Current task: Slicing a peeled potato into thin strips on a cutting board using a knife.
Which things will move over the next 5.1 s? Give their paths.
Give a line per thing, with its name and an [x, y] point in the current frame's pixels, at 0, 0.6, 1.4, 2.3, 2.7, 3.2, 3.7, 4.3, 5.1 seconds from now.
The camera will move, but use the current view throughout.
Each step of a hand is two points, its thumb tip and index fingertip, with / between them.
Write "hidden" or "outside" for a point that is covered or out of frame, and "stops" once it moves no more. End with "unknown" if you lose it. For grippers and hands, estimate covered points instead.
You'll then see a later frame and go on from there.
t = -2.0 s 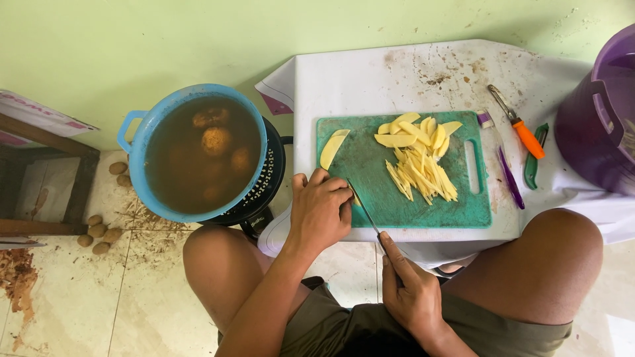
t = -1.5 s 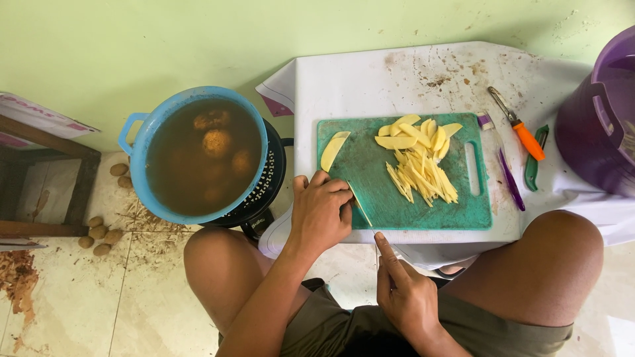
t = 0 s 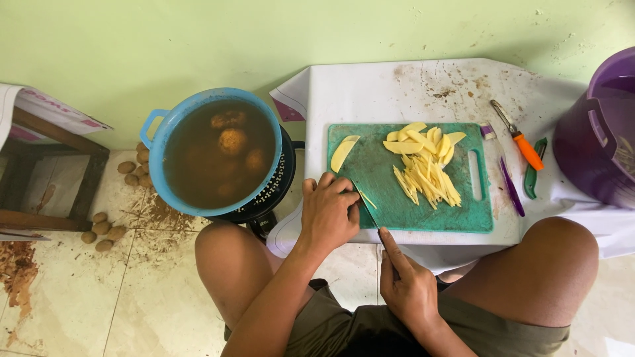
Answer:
black-handled kitchen knife: [377, 224] [397, 227] [405, 218] [435, 212] [441, 213] [423, 216] [421, 216] [389, 218] [385, 222]
long potato slice: [342, 154] [342, 154] [342, 154] [342, 154] [348, 146] [348, 162] [346, 160] [365, 190] [369, 196]
left hand: [350, 204]/[355, 202] [354, 200]/[358, 200] [397, 219]/[385, 197] [342, 164]/[332, 146] [338, 160]/[332, 146] [332, 170]/[331, 158] [329, 169]/[332, 164] [354, 195]/[351, 187] [355, 208]/[361, 201]
right hand: [390, 259]/[384, 230] [409, 263]/[405, 236] [422, 250]/[409, 225] [438, 248]/[446, 224] [443, 250]/[451, 225] [428, 249]/[433, 225] [426, 249]/[431, 223] [399, 252]/[403, 222] [393, 257]/[393, 226]

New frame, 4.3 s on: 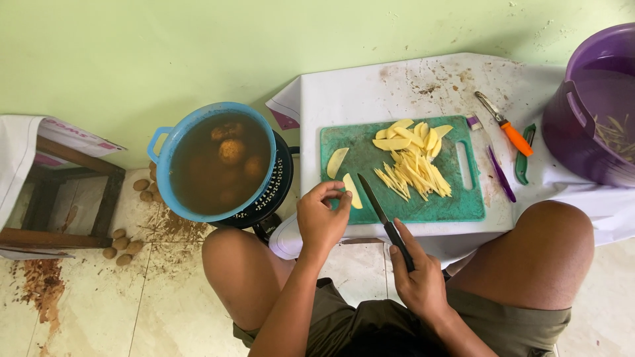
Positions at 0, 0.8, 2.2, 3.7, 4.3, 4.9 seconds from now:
long potato slice: [352, 191] [358, 197] [362, 203] stops
left hand: [348, 198]/[345, 190] [351, 211]/[356, 204] [346, 200]/[353, 205] stops
right hand: [395, 252]/[398, 222] [389, 256]/[387, 226] [388, 255]/[384, 223] [392, 263]/[388, 231] [399, 257]/[396, 228] [386, 257]/[381, 226]

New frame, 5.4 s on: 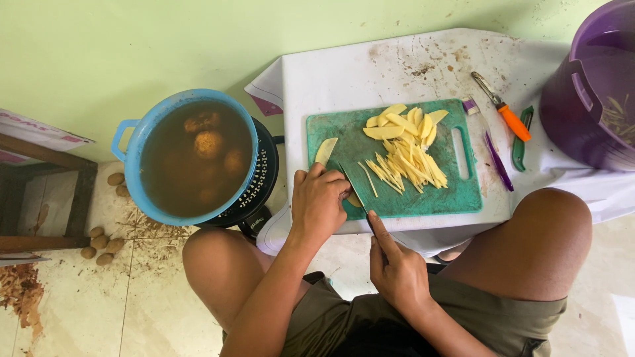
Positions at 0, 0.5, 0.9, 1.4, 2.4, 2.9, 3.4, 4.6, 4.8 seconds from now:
black-handled kitchen knife: [366, 211] [366, 210] [387, 210] [368, 218] [364, 208] [377, 213] [365, 218] [378, 212] [371, 218]
right hand: [378, 243]/[374, 213] [380, 241]/[375, 211] [397, 245]/[396, 214] [380, 251]/[376, 220] [376, 240]/[372, 210] [388, 246]/[384, 214] [378, 250]/[375, 218] [389, 248]/[387, 216] [383, 252]/[381, 220]

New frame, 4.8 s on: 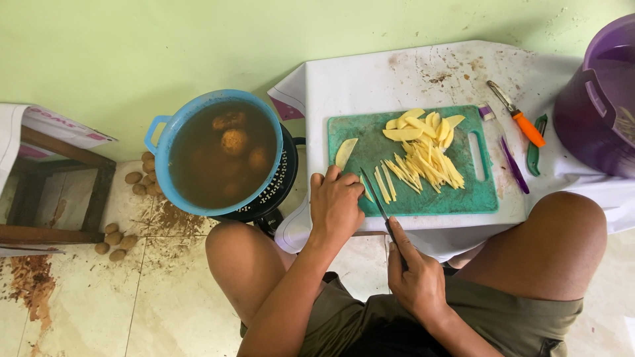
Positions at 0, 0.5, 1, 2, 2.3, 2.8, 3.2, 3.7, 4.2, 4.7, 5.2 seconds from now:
black-handled kitchen knife: [385, 217] [378, 214] [382, 215] [375, 227] [403, 215] [437, 202] [416, 213] [425, 208] [443, 197] [459, 193] [447, 206]
small bunch of thin potato strips: [385, 182] [385, 182] [385, 182] [385, 182] [389, 183] [399, 175] [399, 176] [402, 174] stops
left hand: [351, 197]/[359, 195] [351, 198]/[361, 192] [350, 201]/[360, 195] [333, 180]/[340, 170] [333, 178]/[339, 168] [334, 178]/[341, 169] [336, 178]/[338, 161] [336, 176]/[337, 163] [336, 176]/[339, 164] [334, 175]/[337, 165] [446, 207]/[424, 175]
right hand: [396, 250]/[394, 220] [390, 245]/[387, 215] [394, 247]/[391, 217] [393, 254]/[382, 231] [417, 243]/[411, 218] [452, 229]/[450, 205] [427, 237]/[425, 216] [440, 233]/[436, 213] [464, 222]/[455, 203] [480, 220]/[463, 202] [455, 233]/[459, 208]

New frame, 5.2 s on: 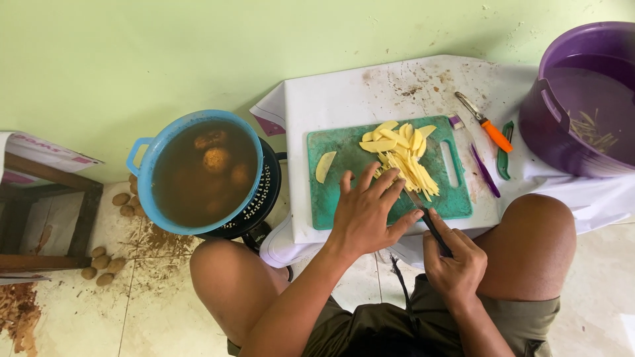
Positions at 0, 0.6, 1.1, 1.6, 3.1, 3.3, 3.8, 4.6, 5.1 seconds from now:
black-handled kitchen knife: [423, 210] [424, 212] [429, 198] [431, 198] [367, 220] [365, 222] [359, 218] [368, 232] [375, 225]
half-moon potato slice: [324, 167] [324, 167] [331, 159] [328, 158] [350, 205] stops
left hand: [419, 211]/[399, 182] [434, 193]/[413, 175] [326, 171]/[325, 167] [322, 173]/[319, 154] [337, 198]/[342, 197] [337, 197]/[342, 197] [333, 199]/[339, 198] stops
right hand: [432, 236]/[434, 212] [430, 236]/[433, 213] [438, 232]/[437, 210] [438, 231]/[438, 207] [380, 249]/[377, 222] [379, 251]/[375, 222] [372, 245]/[368, 216] [381, 262]/[377, 231] [388, 255]/[384, 227]

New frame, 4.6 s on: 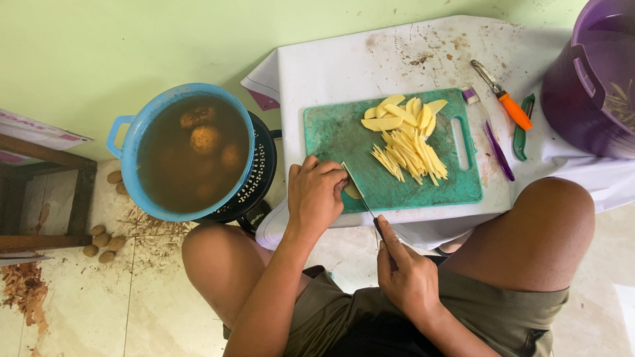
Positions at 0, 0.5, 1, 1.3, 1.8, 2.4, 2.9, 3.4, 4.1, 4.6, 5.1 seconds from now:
black-handled kitchen knife: [373, 216] [381, 209] [369, 207] [365, 209] [362, 203] [367, 211] [377, 227] [371, 204] [362, 208] [366, 215] [372, 222]
right hand: [387, 248]/[383, 216] [395, 241]/[391, 211] [381, 238]/[378, 209] [379, 240]/[375, 209] [375, 231]/[372, 202] [382, 243]/[378, 211] [393, 265]/[389, 234] [382, 234]/[380, 204] [374, 239]/[371, 207] [378, 247]/[375, 216] [385, 257]/[383, 223]

